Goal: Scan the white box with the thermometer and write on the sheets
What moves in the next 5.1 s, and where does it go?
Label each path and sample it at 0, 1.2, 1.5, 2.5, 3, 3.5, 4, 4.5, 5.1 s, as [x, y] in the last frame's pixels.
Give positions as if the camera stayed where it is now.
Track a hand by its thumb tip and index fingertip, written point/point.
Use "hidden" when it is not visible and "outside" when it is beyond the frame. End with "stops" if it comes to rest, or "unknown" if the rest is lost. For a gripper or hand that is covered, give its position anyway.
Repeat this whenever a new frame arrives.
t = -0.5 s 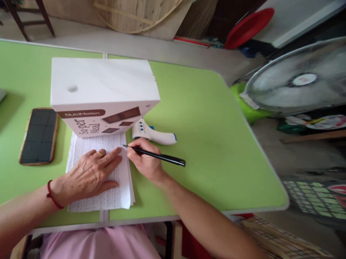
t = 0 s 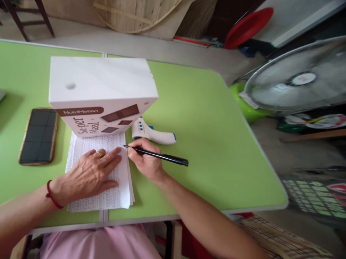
white NutriMotion box: [102, 99] [102, 99] [102, 99] [102, 99] [102, 99] [102, 101] [102, 111] stops
white and blue infrared thermometer: [151, 133] [151, 133] [151, 133] [151, 133] [151, 133] [151, 133] [151, 133] [151, 133] [162, 144]
black pen: [157, 155] [157, 154] [159, 153] [163, 157] [120, 175] [116, 180] [117, 179] [101, 187] [101, 187]
left hand: [115, 181]/[119, 159] [116, 181]/[118, 160] [115, 180]/[118, 159] [116, 181]/[119, 159] [102, 160]/[102, 164] [96, 133]/[79, 110] [90, 133]/[84, 122] [96, 140]/[86, 119] [98, 142]/[88, 126]
right hand: [130, 147]/[130, 151] [131, 146]/[131, 149] [132, 146]/[133, 151] [134, 147]/[134, 149] [138, 165]/[135, 170] [119, 176]/[124, 180] [120, 176]/[125, 179] [148, 148]/[141, 143] [142, 163]/[144, 152]

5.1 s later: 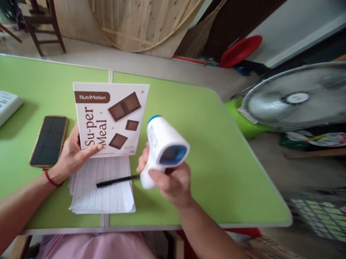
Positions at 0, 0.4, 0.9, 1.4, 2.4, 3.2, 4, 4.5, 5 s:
white NutriMotion box: [110, 119] [109, 119] [111, 119] [111, 119] [112, 119] [106, 107] [110, 106] stops
white and blue infrared thermometer: [161, 150] [126, 168] [124, 169] [124, 169] [124, 169] [151, 142] [150, 142] [149, 141] [152, 137]
black pen: [121, 180] [121, 180] [121, 180] [121, 180] [121, 180] [121, 180] [121, 180] [123, 174] [125, 169]
stack of written paper sheets: [103, 180] [103, 180] [103, 180] [103, 180] [103, 180] [103, 180] [103, 180] [105, 168] [104, 167]
left hand: [103, 146]/[96, 131] [103, 145]/[97, 132] [103, 146]/[96, 131] [103, 146]/[96, 130] [104, 145]/[95, 129] [100, 139]/[90, 119] [108, 164]/[100, 153] [116, 182]/[112, 152] [107, 159]/[113, 156]
right hand: [143, 166]/[144, 157] [118, 183]/[119, 173] [114, 184]/[116, 176] [114, 186]/[117, 178] [115, 187]/[114, 176] [152, 148]/[148, 135] [151, 149]/[147, 135] [152, 148]/[148, 134] [143, 164]/[140, 170]

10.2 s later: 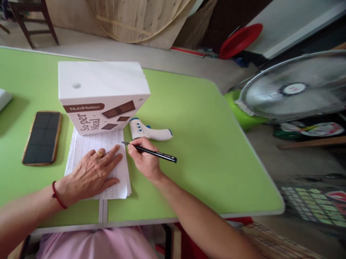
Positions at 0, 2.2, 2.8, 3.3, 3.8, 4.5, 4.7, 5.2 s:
black pen: [150, 152] [133, 148] [118, 154] [113, 171] [108, 180] stops
right hand: [130, 144]/[131, 147] [136, 152]/[128, 142] [127, 158]/[118, 156] [123, 172]/[115, 173] [115, 182]/[111, 184] stops

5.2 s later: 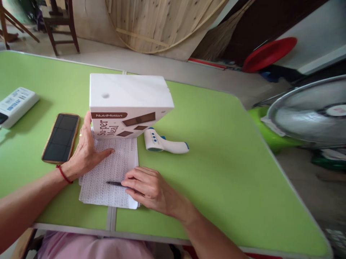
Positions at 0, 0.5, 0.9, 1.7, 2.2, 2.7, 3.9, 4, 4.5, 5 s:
white NutriMotion box: [129, 107] [129, 107] [129, 107] [127, 112] [127, 112] [128, 112] [124, 109] [126, 110] [125, 123] [127, 127]
white and blue infrared thermometer: [164, 144] [164, 144] [164, 144] [164, 144] [164, 144] [164, 144] [164, 144] [164, 144] [194, 148] [137, 178]
black pen: [119, 184] [126, 188] [126, 190] [127, 191] [126, 191] [126, 191] [132, 193] stops
left hand: [111, 149]/[96, 113] [112, 148]/[84, 112] [113, 150]/[86, 115] [110, 150]/[92, 117] [109, 149]/[92, 117] [108, 149]/[92, 117] [113, 141]/[98, 106] [114, 141]/[100, 107] [107, 139]/[105, 123] [110, 143]/[112, 130]
right hand: [126, 187]/[123, 186] [124, 196]/[124, 186] [125, 198]/[124, 187] [125, 200]/[124, 187] [125, 200]/[124, 187] [124, 199]/[123, 186] [162, 161]/[156, 150] [168, 152]/[166, 134] [165, 163]/[173, 146] [124, 187]/[127, 175]

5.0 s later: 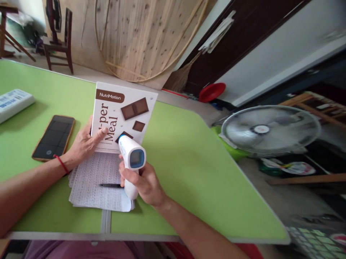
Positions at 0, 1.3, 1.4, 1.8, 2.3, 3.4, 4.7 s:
white NutriMotion box: [123, 119] [124, 121] [124, 121] [124, 121] [117, 111] stops
white and blue infrared thermometer: [131, 161] [131, 164] [131, 164] [135, 164] [148, 143] stops
black pen: [115, 186] [115, 186] [115, 186] [115, 186] [115, 186] [141, 166] [176, 163]
left hand: [109, 129]/[109, 122] [112, 134]/[108, 123] [112, 134]/[108, 124] [116, 139]/[108, 127] [109, 131]/[101, 115] [114, 159]/[116, 153] [119, 202]/[128, 172]
right hand: [120, 170]/[122, 164] [115, 174]/[121, 172] [115, 174]/[121, 172] [119, 174]/[124, 171] [143, 151]/[145, 143] [141, 171]/[140, 171] [166, 157]/[151, 158]

